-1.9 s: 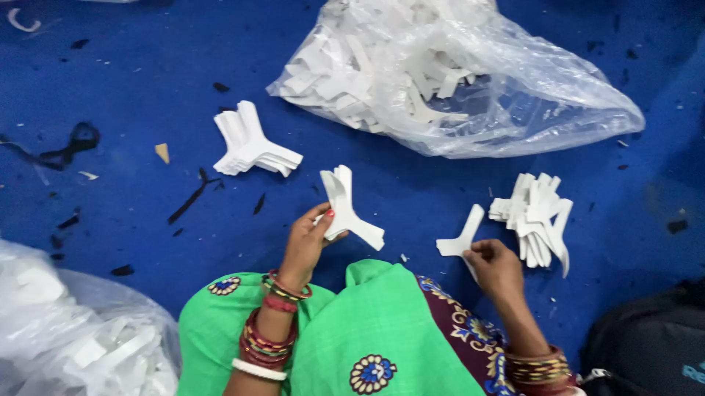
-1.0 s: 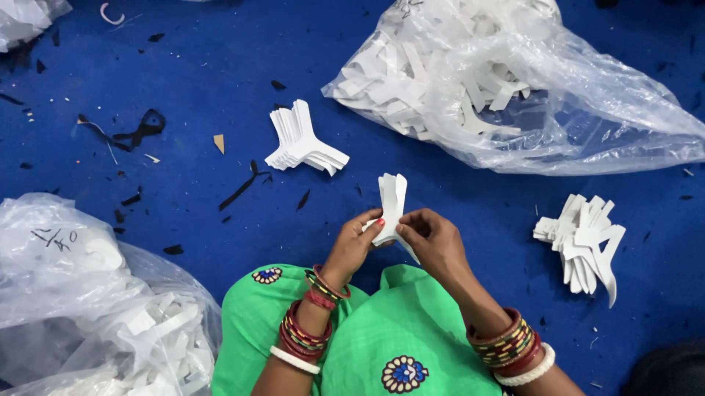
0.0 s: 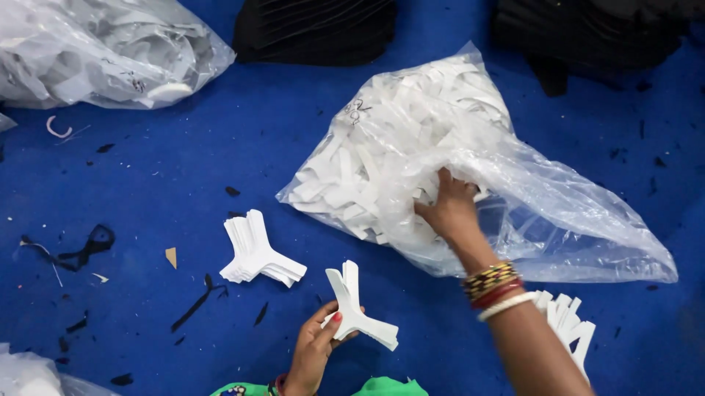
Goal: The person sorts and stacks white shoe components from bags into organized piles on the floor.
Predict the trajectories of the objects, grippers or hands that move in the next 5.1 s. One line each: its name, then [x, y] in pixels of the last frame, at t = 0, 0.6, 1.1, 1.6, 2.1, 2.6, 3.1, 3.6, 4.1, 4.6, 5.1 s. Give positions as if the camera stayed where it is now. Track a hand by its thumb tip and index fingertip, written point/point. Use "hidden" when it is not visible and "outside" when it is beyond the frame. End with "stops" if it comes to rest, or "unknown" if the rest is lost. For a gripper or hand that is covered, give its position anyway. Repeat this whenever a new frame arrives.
stack of white Y-shaped pieces: [354, 316] [354, 305] [348, 308] [347, 335] [364, 323] [366, 327] [368, 329] [364, 335] [365, 330] [350, 325] [353, 325]
bunch of loose white pieces: hidden [490, 272] [436, 319] [418, 360] stops
white Y-shaped piece: hidden hidden hidden [452, 309] [492, 344] [416, 340] [392, 340] [368, 339] hidden hidden hidden
white Y-shaped piece: hidden hidden hidden hidden hidden hidden hidden hidden hidden [409, 282] [430, 356]
left hand: [338, 313]/[350, 300] [338, 306]/[349, 290] [335, 309]/[342, 293] [331, 338]/[342, 320] [350, 323]/[358, 308] [353, 329]/[363, 314] [367, 342]/[369, 321] [319, 328]/[369, 323] [352, 330]/[361, 314] [337, 324]/[345, 309] [339, 323]/[349, 308]
right hand: [413, 207]/[442, 167] [509, 236]/[519, 223] [467, 309]/[477, 289] [437, 326]/[455, 303] [510, 350]/[514, 334] [418, 358]/[414, 345] [431, 346]/[416, 338] [386, 364]/[384, 345] [407, 343]/[405, 331] [433, 291]/[434, 281] [452, 364]/[457, 363]

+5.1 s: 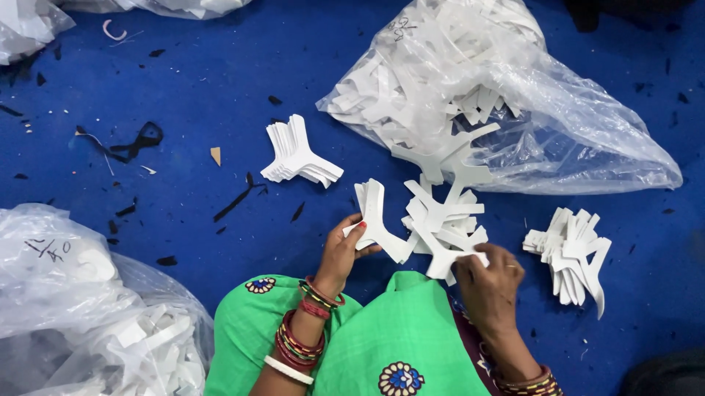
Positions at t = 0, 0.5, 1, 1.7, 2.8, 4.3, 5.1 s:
white Y-shaped piece: [443, 256] [441, 253] [375, 232] hidden hidden hidden hidden
white Y-shaped piece: hidden hidden hidden hidden hidden [431, 219] [384, 234]
left hand: [362, 223]/[371, 215] [347, 217]/[369, 216] [361, 226]/[368, 218] [349, 218]/[371, 217] [360, 221]/[362, 214] [365, 227]/[367, 214] [375, 223]/[383, 216]
right hand: [463, 262]/[468, 261] [454, 267]/[456, 258] [400, 243]/[402, 233] [451, 227]/[453, 219] [429, 228]/[435, 217] [448, 243]/[446, 229] [395, 253]/[396, 240]

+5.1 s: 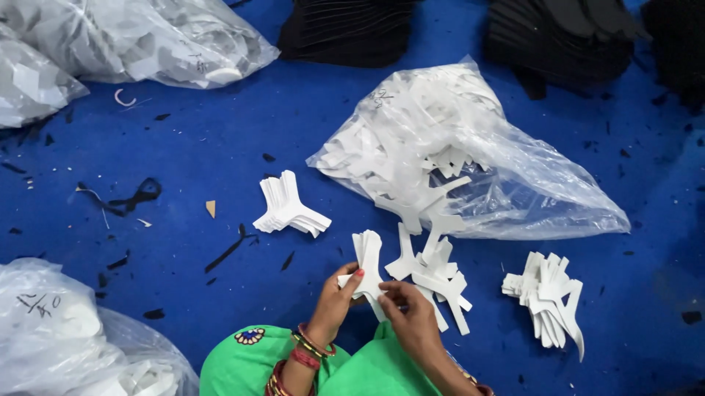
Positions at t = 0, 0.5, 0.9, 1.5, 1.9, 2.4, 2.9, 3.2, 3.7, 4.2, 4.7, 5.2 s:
white Y-shaped piece: [449, 289] [444, 293] [450, 283] [437, 291] [380, 283] hidden hidden hidden hidden hidden hidden hidden
white Y-shaped piece: hidden hidden hidden hidden hidden [421, 292] [419, 278] [418, 280] [419, 276] [446, 286] [394, 297] [410, 294]
left hand: [360, 273]/[367, 266] [359, 270]/[367, 264] [357, 271]/[365, 265] [357, 273]/[364, 266] [344, 265]/[367, 268] [356, 273]/[363, 265] [351, 269]/[358, 263] [352, 271]/[358, 262] [319, 262]/[358, 263] [347, 266]/[367, 268] [374, 286]/[377, 272] [371, 281]/[371, 265]
right hand: [380, 301]/[381, 289] [415, 298]/[423, 280] [467, 295]/[467, 284] [448, 295]/[444, 287] [395, 288]/[391, 279] [428, 279]/[428, 274] [414, 293]/[423, 287] [404, 297]/[420, 283] [423, 291]/[429, 279] [457, 294]/[457, 289] [413, 300]/[405, 296] [434, 296]/[431, 295]

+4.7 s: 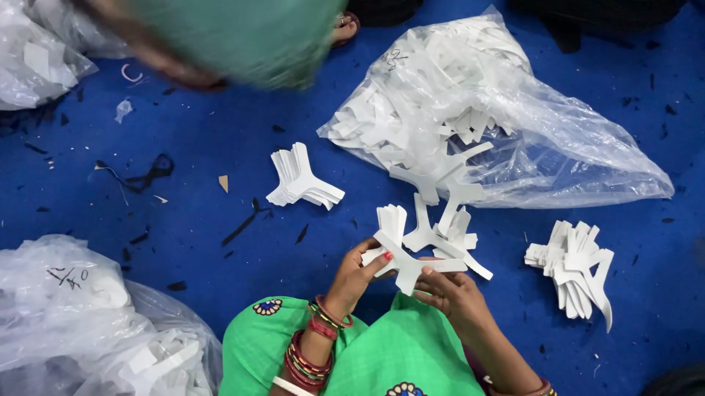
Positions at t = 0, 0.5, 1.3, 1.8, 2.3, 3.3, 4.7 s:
white Y-shaped piece: [409, 266] [426, 263] [609, 282] [582, 262] [582, 262] hidden hidden
white Y-shaped piece: hidden hidden [469, 251] [448, 245] [451, 247] [456, 221] [449, 257]
left hand: [388, 255]/[392, 241] [386, 250]/[387, 235] [390, 248]/[395, 237] [377, 248]/[381, 237] [376, 248]/[381, 237] [376, 250]/[384, 242] [379, 244]/[397, 238]
right hand: [429, 270]/[421, 265] [452, 266]/[448, 264] [615, 298]/[631, 290] [445, 254]/[446, 243] [459, 251]/[459, 244] [464, 249]/[453, 242] [457, 270]/[457, 265]

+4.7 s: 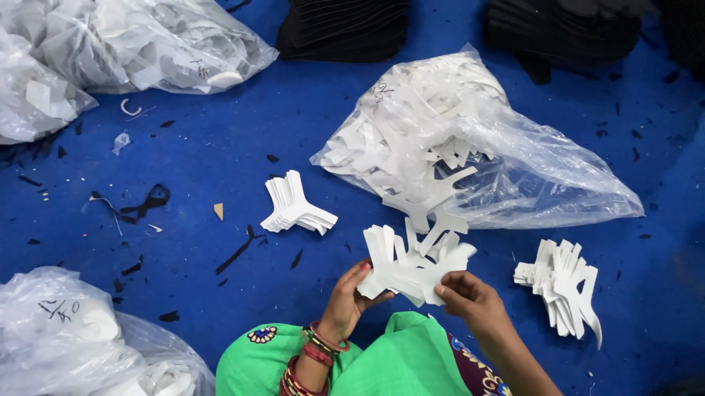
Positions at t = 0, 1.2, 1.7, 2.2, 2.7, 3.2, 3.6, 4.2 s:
stack of white Y-shaped pieces: [386, 270] [395, 271] [386, 272] [383, 274] [378, 277] [387, 272] [389, 277] [369, 266]
white Y-shaped piece: [432, 276] [628, 298] [593, 302] [593, 302] hidden hidden hidden hidden
white Y-shaped piece: hidden [464, 276] [464, 276] [456, 273] [442, 279] [411, 280] [391, 280] hidden
left hand: [364, 267]/[381, 260] [373, 265]/[393, 259] [366, 265]/[385, 258] [366, 267]/[382, 261] [359, 271]/[374, 262] [373, 275]/[384, 264] [377, 281]/[387, 268] [362, 268]/[366, 255]
right hand: [440, 289]/[440, 285] [615, 310]/[611, 308] [542, 307]/[534, 305] [457, 276]/[466, 268] [449, 287]/[447, 269] [423, 287]/[420, 275] [399, 284]/[402, 276] [431, 273]/[433, 269]

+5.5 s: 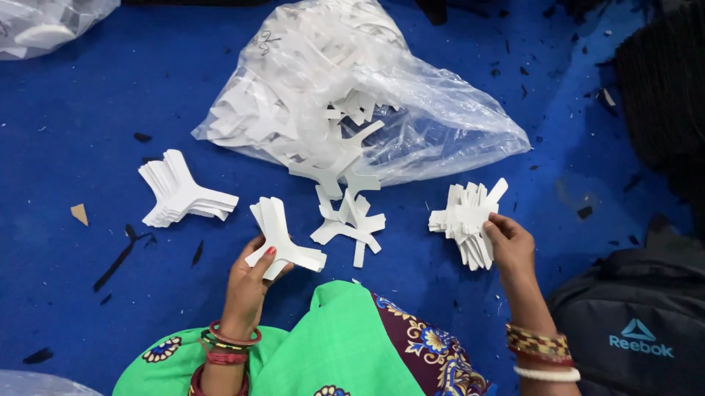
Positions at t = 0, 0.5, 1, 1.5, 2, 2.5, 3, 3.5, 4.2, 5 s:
stack of white Y-shaped pieces: [278, 244] [283, 247] [271, 254] [276, 252] [265, 256] [268, 254] [268, 256] [269, 258] [261, 258] [290, 255]
white Y-shaped piece: [483, 212] [469, 216] [290, 256] [278, 256] hidden hidden hidden hidden hidden hidden
white Y-shaped piece: hidden hidden hidden [345, 233] [347, 229] [396, 218] [457, 226] hidden hidden hidden
white Y-shaped piece: hidden hidden hidden hidden hidden [345, 234] [344, 250] [318, 249] [264, 261] hidden
white Y-shaped piece: hidden hidden hidden hidden hidden [313, 234] [313, 234] [313, 234] [314, 234] [314, 260]
left hand: [272, 249]/[276, 233] [276, 250]/[277, 236] [251, 255]/[272, 244] [262, 256]/[276, 245] [244, 257]/[258, 241] [248, 255]/[261, 242] [249, 257]/[261, 242] [250, 259]/[262, 246] [257, 257]/[257, 244] [282, 263]/[283, 248]
right hand: [484, 223]/[486, 215] [476, 229]/[478, 219] [308, 263]/[305, 256] [287, 262]/[291, 249] [346, 232]/[352, 216] [402, 228]/[409, 224] [348, 264]/[348, 243] [327, 254]/[322, 242] [316, 249]/[322, 232] [322, 261]/[318, 260]

